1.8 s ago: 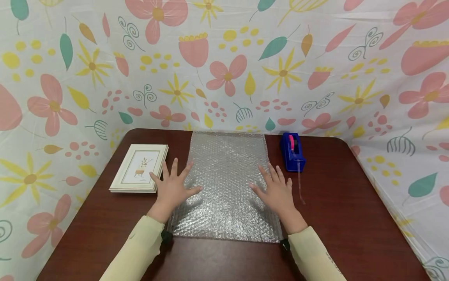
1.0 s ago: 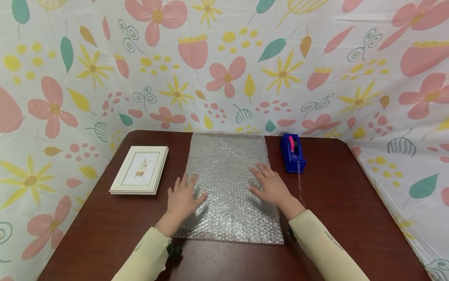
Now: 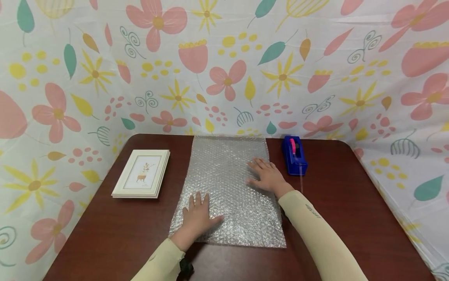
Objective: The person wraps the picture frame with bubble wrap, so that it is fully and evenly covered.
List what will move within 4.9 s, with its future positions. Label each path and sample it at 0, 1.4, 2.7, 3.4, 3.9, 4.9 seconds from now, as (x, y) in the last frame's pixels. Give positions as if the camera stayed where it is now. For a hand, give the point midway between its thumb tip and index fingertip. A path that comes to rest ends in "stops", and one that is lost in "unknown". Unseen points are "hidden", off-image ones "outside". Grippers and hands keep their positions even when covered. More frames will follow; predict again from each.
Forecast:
left hand: (222, 206) (222, 209) (216, 214) (213, 213) (209, 210) (206, 207)

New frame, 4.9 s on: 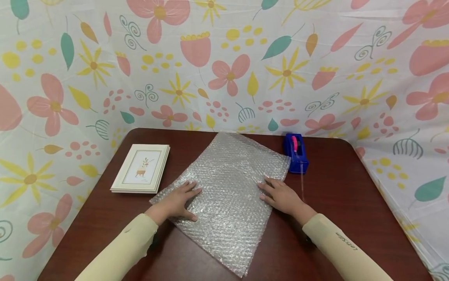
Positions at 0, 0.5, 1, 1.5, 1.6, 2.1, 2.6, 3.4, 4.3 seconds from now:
left hand: (206, 204) (204, 202) (202, 202) (202, 200) (202, 200) (201, 201) (201, 201) (203, 197) (166, 165)
right hand: (267, 190) (266, 193) (265, 196) (264, 197) (264, 196) (264, 197) (264, 197) (264, 197) (259, 186)

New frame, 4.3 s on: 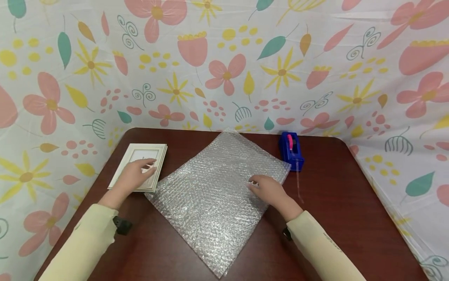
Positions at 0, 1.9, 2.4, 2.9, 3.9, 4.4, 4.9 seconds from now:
white picture frame with deer print: (140, 165) hidden (134, 165) (134, 163) (132, 161) (134, 159) (136, 156)
right hand: (255, 184) (221, 185) (221, 184) (219, 180) (195, 171) (181, 161) (174, 160)

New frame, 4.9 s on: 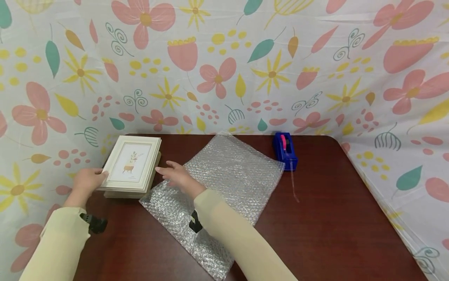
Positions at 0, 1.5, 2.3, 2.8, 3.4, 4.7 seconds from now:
white picture frame with deer print: (130, 162) (160, 162) (182, 164) (195, 170) (207, 178) (215, 183)
left hand: (110, 172) (143, 172) (166, 176) (179, 181) (191, 188) (202, 194)
right hand: (169, 165) (183, 169) (206, 172) (219, 177) (231, 185) (239, 190)

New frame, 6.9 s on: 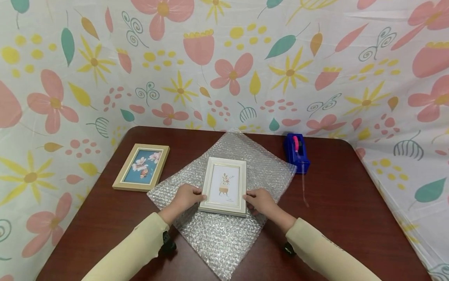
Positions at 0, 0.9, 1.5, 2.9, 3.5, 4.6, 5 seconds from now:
clear bubble wrap sheet: (226, 195) (226, 195) (225, 195) (226, 191) (226, 188) stops
left hand: (211, 196) (216, 206) (223, 252) (226, 213) (228, 190) (225, 184) (225, 182)

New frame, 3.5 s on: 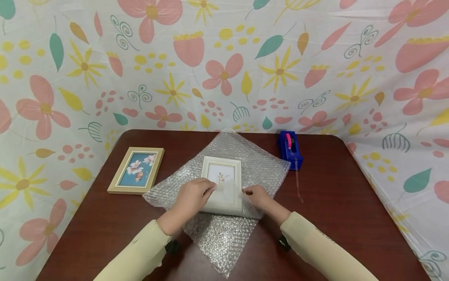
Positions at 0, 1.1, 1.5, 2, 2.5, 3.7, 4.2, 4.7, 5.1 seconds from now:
left hand: (223, 189) (220, 183) (220, 181) (231, 195) stops
right hand: (250, 194) (252, 194) (252, 194) (251, 194) (252, 194) (268, 142) (263, 148) (261, 147) (251, 140)

